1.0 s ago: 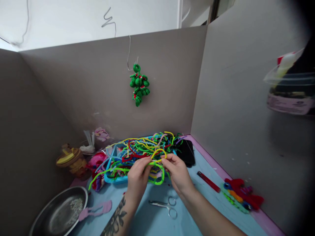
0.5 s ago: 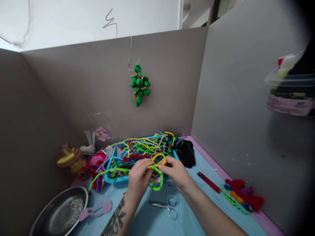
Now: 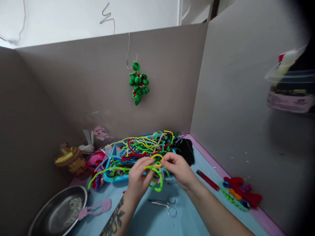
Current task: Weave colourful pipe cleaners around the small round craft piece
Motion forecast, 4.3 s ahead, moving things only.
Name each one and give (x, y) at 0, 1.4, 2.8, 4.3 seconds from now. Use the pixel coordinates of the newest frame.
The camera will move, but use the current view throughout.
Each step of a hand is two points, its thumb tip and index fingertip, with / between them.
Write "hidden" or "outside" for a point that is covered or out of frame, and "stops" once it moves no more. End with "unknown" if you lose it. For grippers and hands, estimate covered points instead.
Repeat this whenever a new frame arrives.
round woven pipe cleaner craft piece: (155, 172) (163, 188) (160, 180) (155, 173)
left hand: (152, 169)/(154, 162) (161, 181)/(168, 180) (158, 176)/(162, 173) (149, 168)/(152, 162)
right hand: (160, 161)/(165, 164) (159, 179)/(157, 178) (162, 172)/(161, 166) (161, 167)/(159, 171)

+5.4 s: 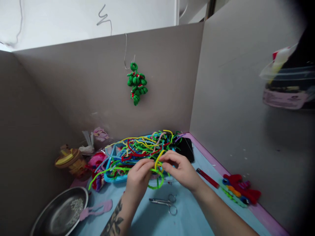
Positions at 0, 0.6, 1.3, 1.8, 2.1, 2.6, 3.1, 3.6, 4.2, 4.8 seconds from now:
round woven pipe cleaner craft piece: (156, 172) (164, 179) (156, 174) (159, 177) (158, 175) (157, 172) (150, 168) (150, 164) (153, 155) (152, 160)
left hand: (150, 167)/(156, 165) (160, 173)/(166, 172) (152, 168)/(157, 165) (154, 169)/(159, 163) (152, 169)/(156, 164) (150, 168)/(155, 165) (143, 166)/(149, 160) (148, 171)/(155, 170) (150, 161)/(141, 148) (148, 166)/(138, 149)
right hand: (161, 164)/(157, 162) (168, 153)/(167, 151) (160, 166)/(158, 167) (162, 168)/(159, 170) (161, 167)/(157, 168) (165, 159)/(163, 162) (171, 180)/(162, 146) (153, 166)/(153, 169) (160, 158)/(159, 162) (157, 167)/(159, 169)

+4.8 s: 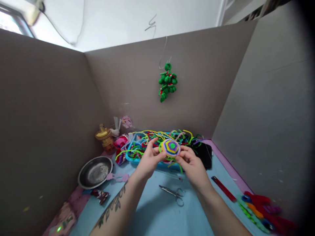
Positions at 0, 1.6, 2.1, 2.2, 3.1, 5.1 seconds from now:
round woven pipe cleaner craft piece: (170, 149) (157, 222) stops
blue and brown snack packet: (100, 195) outside outside outside outside outside
left hand: (167, 151)/(159, 138) outside outside outside outside outside
right hand: (174, 155)/(175, 158) outside/(151, 224) outside outside outside outside

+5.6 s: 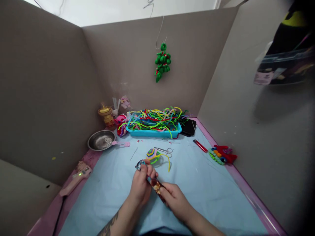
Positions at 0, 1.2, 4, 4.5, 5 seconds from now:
blue and brown snack packet: (152, 180) (159, 187) hidden hidden (167, 187)
left hand: (144, 163)/(149, 162) (163, 180)/(169, 173) unknown
right hand: (158, 187)/(162, 200) (160, 185)/(154, 180) unknown

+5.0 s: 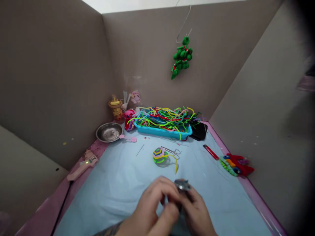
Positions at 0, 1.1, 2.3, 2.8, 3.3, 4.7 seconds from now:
round woven pipe cleaner craft piece: (160, 156) (160, 156) (160, 156) (160, 153) (161, 156) (169, 120)
blue and brown snack packet: (181, 190) (105, 149) hidden hidden hidden hidden
left hand: (173, 215)/(176, 206) (125, 154)/(123, 145) unknown
right hand: (177, 192)/(172, 192) (173, 170)/(171, 173) (179, 159)/(175, 158) (173, 157)/(169, 157) (173, 152)/(170, 151) (178, 115)/(176, 116)

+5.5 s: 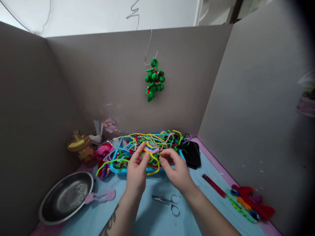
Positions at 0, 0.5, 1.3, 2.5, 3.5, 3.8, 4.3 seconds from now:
round woven pipe cleaner craft piece: (152, 151) (155, 152) (162, 159) (151, 151) (153, 151) stops
left hand: (149, 153)/(145, 143) (156, 159)/(149, 146) (160, 166)/(157, 149) (150, 152)/(141, 145) (155, 156)/(142, 142) stops
right hand: (160, 159)/(159, 156) (161, 158)/(158, 160) (167, 164)/(160, 150) (163, 154)/(166, 152) (162, 156)/(162, 161) (162, 158)/(161, 161) (161, 159)/(161, 162)

